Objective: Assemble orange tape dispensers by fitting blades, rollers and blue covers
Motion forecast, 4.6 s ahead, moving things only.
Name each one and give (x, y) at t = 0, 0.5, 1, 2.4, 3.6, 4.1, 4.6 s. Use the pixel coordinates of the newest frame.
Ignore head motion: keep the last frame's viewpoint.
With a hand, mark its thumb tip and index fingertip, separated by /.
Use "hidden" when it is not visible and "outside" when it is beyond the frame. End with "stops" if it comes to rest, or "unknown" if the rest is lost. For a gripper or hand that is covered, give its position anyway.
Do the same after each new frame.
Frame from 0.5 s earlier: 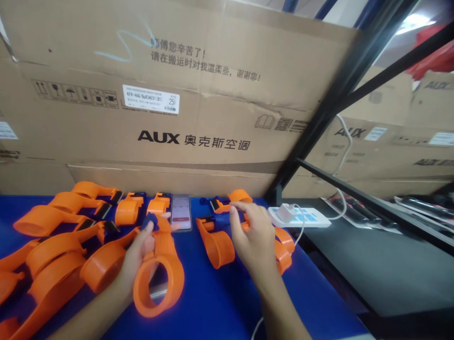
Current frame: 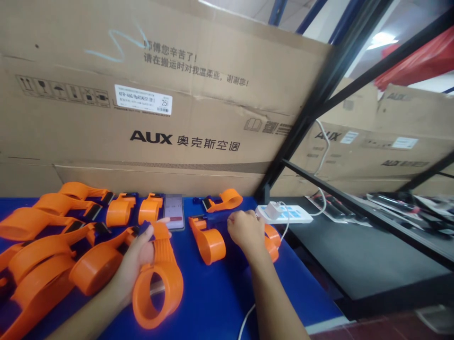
orange tape dispenser: (158, 280) (169, 278) (169, 280) (170, 248) (158, 244) (170, 274) (176, 232)
blue plastic cover: (238, 251) (231, 235) (221, 251) (185, 241) (185, 247) (168, 245) (165, 219)
left hand: (156, 225)/(168, 216) (156, 225)/(170, 221) (159, 227)/(172, 225) (160, 246)/(158, 220) (136, 250)/(153, 221) (154, 252)/(160, 223) (137, 217)/(158, 217)
right hand: (232, 217)/(231, 222) (232, 202)/(230, 197) (215, 212)/(207, 214) (177, 255)/(178, 224) (174, 263)/(184, 221) (184, 233)/(172, 257) (189, 230)/(184, 215)

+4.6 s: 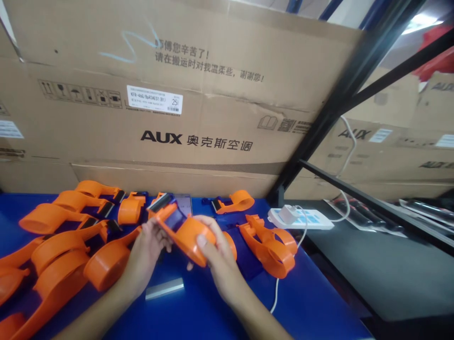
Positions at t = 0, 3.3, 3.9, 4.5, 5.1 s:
orange tape dispenser: (186, 234) (115, 255) stops
orange tape dispenser: (55, 285) (86, 283) (167, 312) (176, 248) (162, 240)
left hand: (147, 217)/(168, 217) (61, 322)/(61, 296) (113, 305)/(144, 322) (174, 225)/(178, 220) (157, 219)/(159, 209)
right hand: (199, 233)/(194, 217) (129, 258)/(136, 254) (179, 256)/(157, 269) (199, 234)/(183, 233) (185, 256)/(177, 249)

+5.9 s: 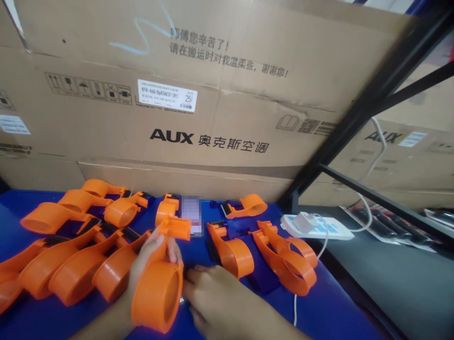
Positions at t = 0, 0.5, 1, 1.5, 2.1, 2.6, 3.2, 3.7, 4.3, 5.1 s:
orange tape dispenser: (160, 283) (159, 280) (164, 293) (163, 297) (167, 301) (171, 294) (158, 291) (163, 297) (170, 298) (180, 307)
metal cutter blade: hidden (188, 278) (210, 233) (207, 235) (205, 237) (198, 225) (171, 216) (178, 223) (186, 228) (193, 237)
left hand: (165, 233)/(170, 258) (165, 231)/(170, 251) (176, 239)/(178, 244) (176, 238)/(182, 248) (181, 244)/(183, 244) (178, 237)/(175, 236) (163, 231)/(165, 252) (171, 233)/(167, 254) (180, 238)/(181, 245) (191, 252)/(187, 234)
right hand: (193, 307)/(188, 298) (202, 279)/(196, 278) (219, 237)/(215, 231) (218, 240)/(212, 237) (219, 240)/(212, 237) (218, 238)/(210, 229) (199, 256)/(190, 237) (187, 271)/(181, 268) (214, 247)/(208, 238) (204, 246)/(208, 243)

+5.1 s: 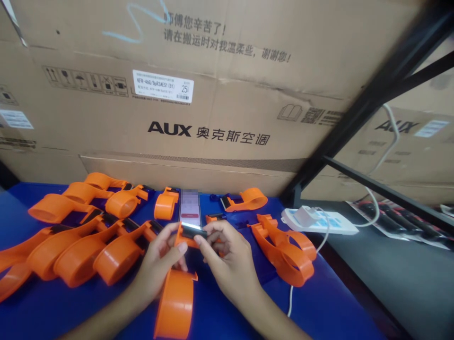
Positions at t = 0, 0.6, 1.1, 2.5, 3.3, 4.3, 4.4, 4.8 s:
black roller: (194, 233) (194, 239) (190, 235) (184, 234) (182, 228) (177, 229) stops
small blue end cap: hidden hidden hidden (248, 204) (212, 226) (191, 232) stops
left hand: (187, 241)/(185, 224) (190, 239)/(192, 226) (188, 241)/(185, 226) (181, 232)/(179, 240) (175, 226)/(179, 233) (186, 235)/(181, 232) stops
right hand: (199, 235)/(204, 232) (206, 232)/(211, 246) (201, 241)/(200, 237) (250, 204)/(247, 205) (218, 226)/(218, 217) (199, 241)/(193, 233) stops

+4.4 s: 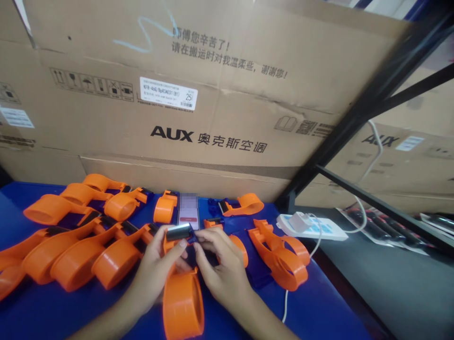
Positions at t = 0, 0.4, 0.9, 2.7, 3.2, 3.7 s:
small blue end cap: (192, 235) (192, 235) (191, 234) (172, 231) (169, 233) hidden
left hand: (187, 239)/(182, 235) (187, 239)/(183, 234) (188, 240)/(184, 231) (176, 232)/(195, 235) (174, 231)/(194, 245) unknown
right hand: (200, 244)/(194, 237) (201, 245)/(192, 235) (201, 248)/(192, 232) (195, 245)/(199, 220) (253, 216)/(248, 210) (248, 225)/(250, 224)

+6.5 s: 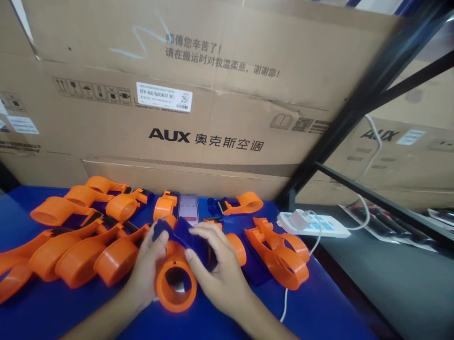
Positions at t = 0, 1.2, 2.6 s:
orange tape dispenser: (175, 274) (171, 238) (190, 249)
blue plastic cover: (193, 242) (183, 255) (178, 232)
left hand: (169, 230)/(170, 219) (171, 240)/(159, 223) unknown
right hand: (191, 249)/(189, 233) (184, 270)/(183, 233) (203, 250)/(197, 230)

